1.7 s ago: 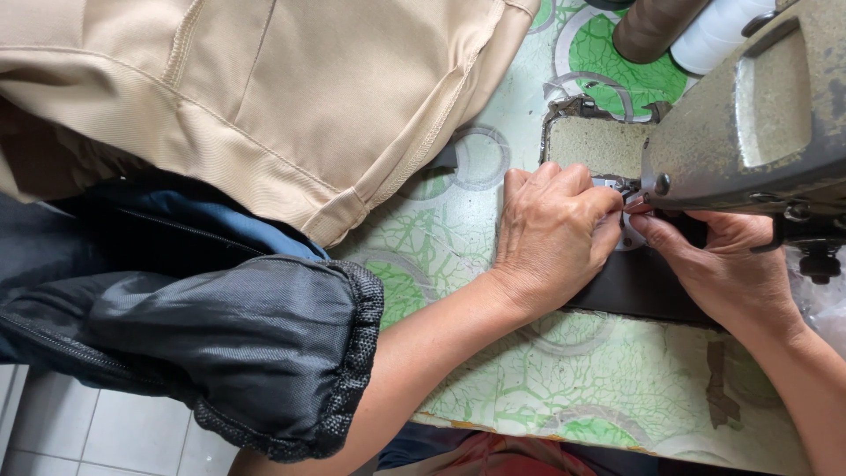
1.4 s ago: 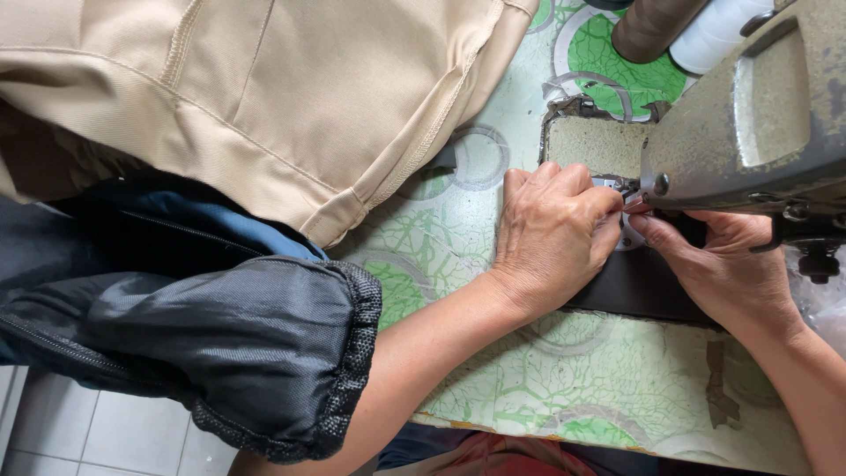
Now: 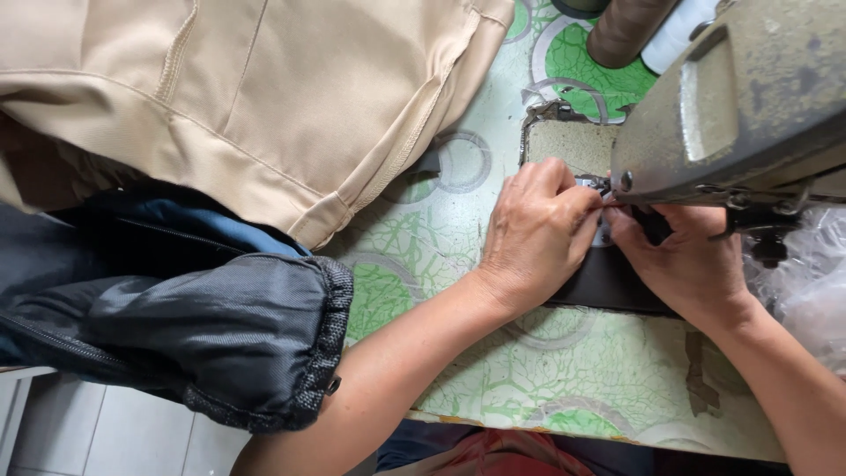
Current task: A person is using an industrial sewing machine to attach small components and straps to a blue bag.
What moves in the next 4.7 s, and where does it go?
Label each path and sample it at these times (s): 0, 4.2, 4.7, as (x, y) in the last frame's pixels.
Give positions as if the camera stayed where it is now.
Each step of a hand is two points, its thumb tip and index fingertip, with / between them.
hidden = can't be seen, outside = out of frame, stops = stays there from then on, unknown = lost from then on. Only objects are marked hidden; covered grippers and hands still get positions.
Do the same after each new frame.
left hand: (599, 205)/(591, 211) (587, 218)/(582, 222) (481, 262)/(483, 268)

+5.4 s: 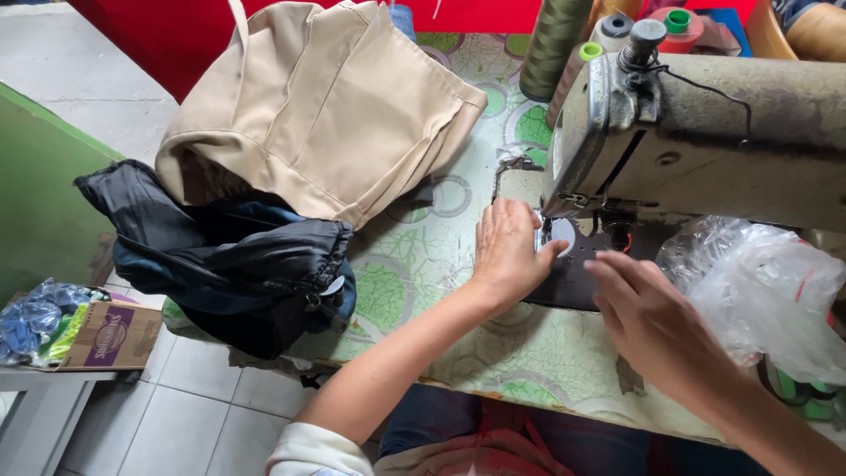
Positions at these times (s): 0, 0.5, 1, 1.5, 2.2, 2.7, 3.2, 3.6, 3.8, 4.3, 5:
dark blue bag with black lining and strap: (225, 264) (225, 264) (225, 264) (225, 264) (225, 264) (225, 264) (235, 279) (240, 273) (260, 261) (250, 279) (233, 305)
left hand: (565, 243)/(533, 227) (537, 233)/(530, 238) (484, 320)/(507, 318) (541, 256)/(530, 252) (487, 201)/(491, 204) unknown
right hand: (605, 304)/(595, 270) (640, 251)/(640, 271) (557, 288)/(530, 252) (514, 351)/(497, 336) (588, 286)/(537, 252) (523, 293)/(493, 281) (350, 262)/(328, 236) (395, 250)/(388, 234) (408, 244)/(405, 246) (423, 272)/(413, 258) (372, 367)/(352, 348)

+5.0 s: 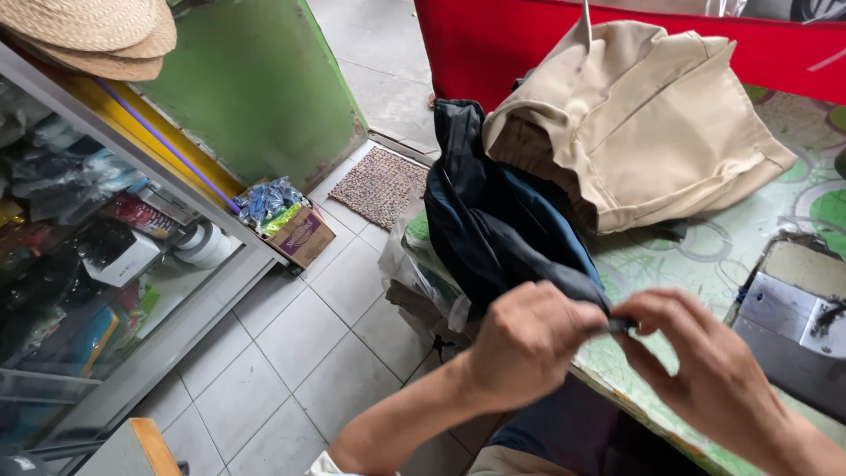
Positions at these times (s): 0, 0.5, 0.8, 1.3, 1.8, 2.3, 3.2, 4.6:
dark blue bag with black lining and strap: (509, 238) (524, 232) (518, 224) (525, 211) (515, 226) (517, 240) (519, 233) (569, 248)
left hand: (595, 317)/(605, 318) (573, 174)/(566, 181) (575, 202)/(591, 203) (560, 220)/(611, 181) (584, 191)/(573, 191) (589, 233)/(592, 216) (605, 209)/(607, 194) (674, 268)/(701, 238)
right hand: (622, 340)/(616, 315) (595, 278)/(596, 241) (580, 307)/(594, 266) (593, 259)/(602, 226) (620, 243)/(619, 187) (615, 243)/(617, 218) (577, 271)/(610, 237) (755, 300)/(734, 280)

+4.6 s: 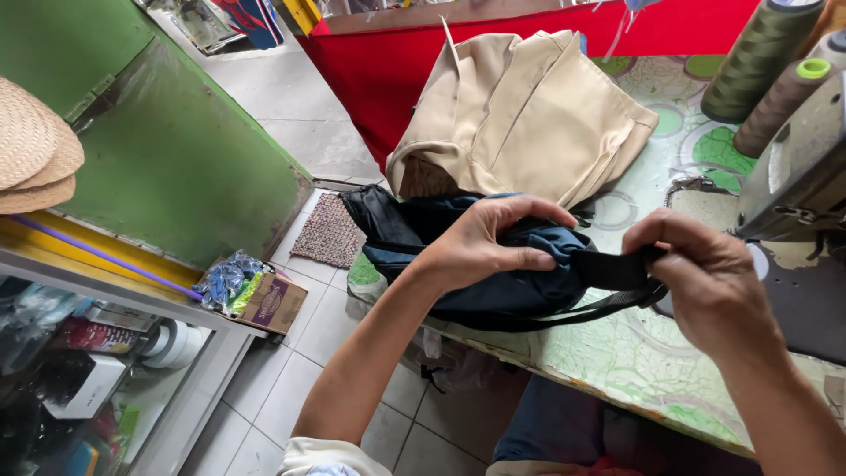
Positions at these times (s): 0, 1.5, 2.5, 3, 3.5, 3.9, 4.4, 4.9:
dark blue bag with black lining and strap: (482, 262) (484, 261) (469, 283) (458, 285) (465, 284) (468, 286) (460, 286) (464, 296)
left hand: (557, 264)/(573, 228) (506, 244)/(506, 210) (537, 318)/(557, 248) (526, 300)/(529, 251) (545, 328)/(538, 259) (509, 276)/(500, 236) (503, 283)/(517, 244) (495, 286)/(495, 266)
right hand: (646, 266)/(621, 254) (595, 370)/(561, 335) (567, 320)/(534, 204) (559, 346)/(512, 260) (548, 289)/(554, 277) (537, 280)/(549, 277) (526, 297)/(539, 281) (534, 288)/(535, 260)

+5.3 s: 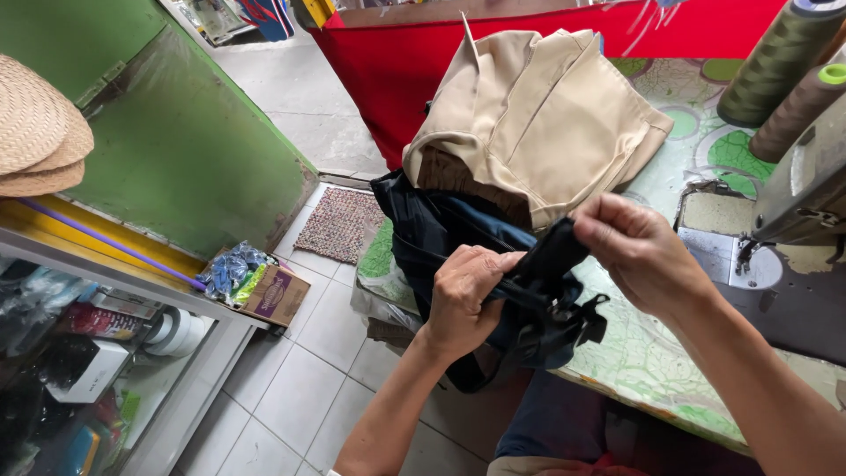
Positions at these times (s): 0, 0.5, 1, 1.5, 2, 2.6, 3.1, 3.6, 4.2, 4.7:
dark blue bag with black lining and strap: (489, 280) (488, 291) (479, 298) (480, 301) (467, 306) (478, 303) (479, 300) (487, 295) (477, 299) (475, 289)
left hand: (503, 284)/(521, 258) (536, 266)/(527, 248) (519, 276)/(519, 263) (513, 266)/(504, 251) (511, 268)/(511, 262) (522, 275)/(521, 266) (545, 287)/(516, 270) (510, 270)/(510, 272) (521, 277)/(518, 277) (508, 280)/(508, 278)
right hand: (570, 235)/(569, 241) (567, 250)/(561, 238) (535, 262)/(529, 255) (542, 274)/(539, 261) (553, 270)/(544, 250) (547, 270)/(546, 264) (543, 274)/(539, 262) (544, 266)/(540, 259) (539, 271)/(534, 266) (529, 259)/(531, 252)

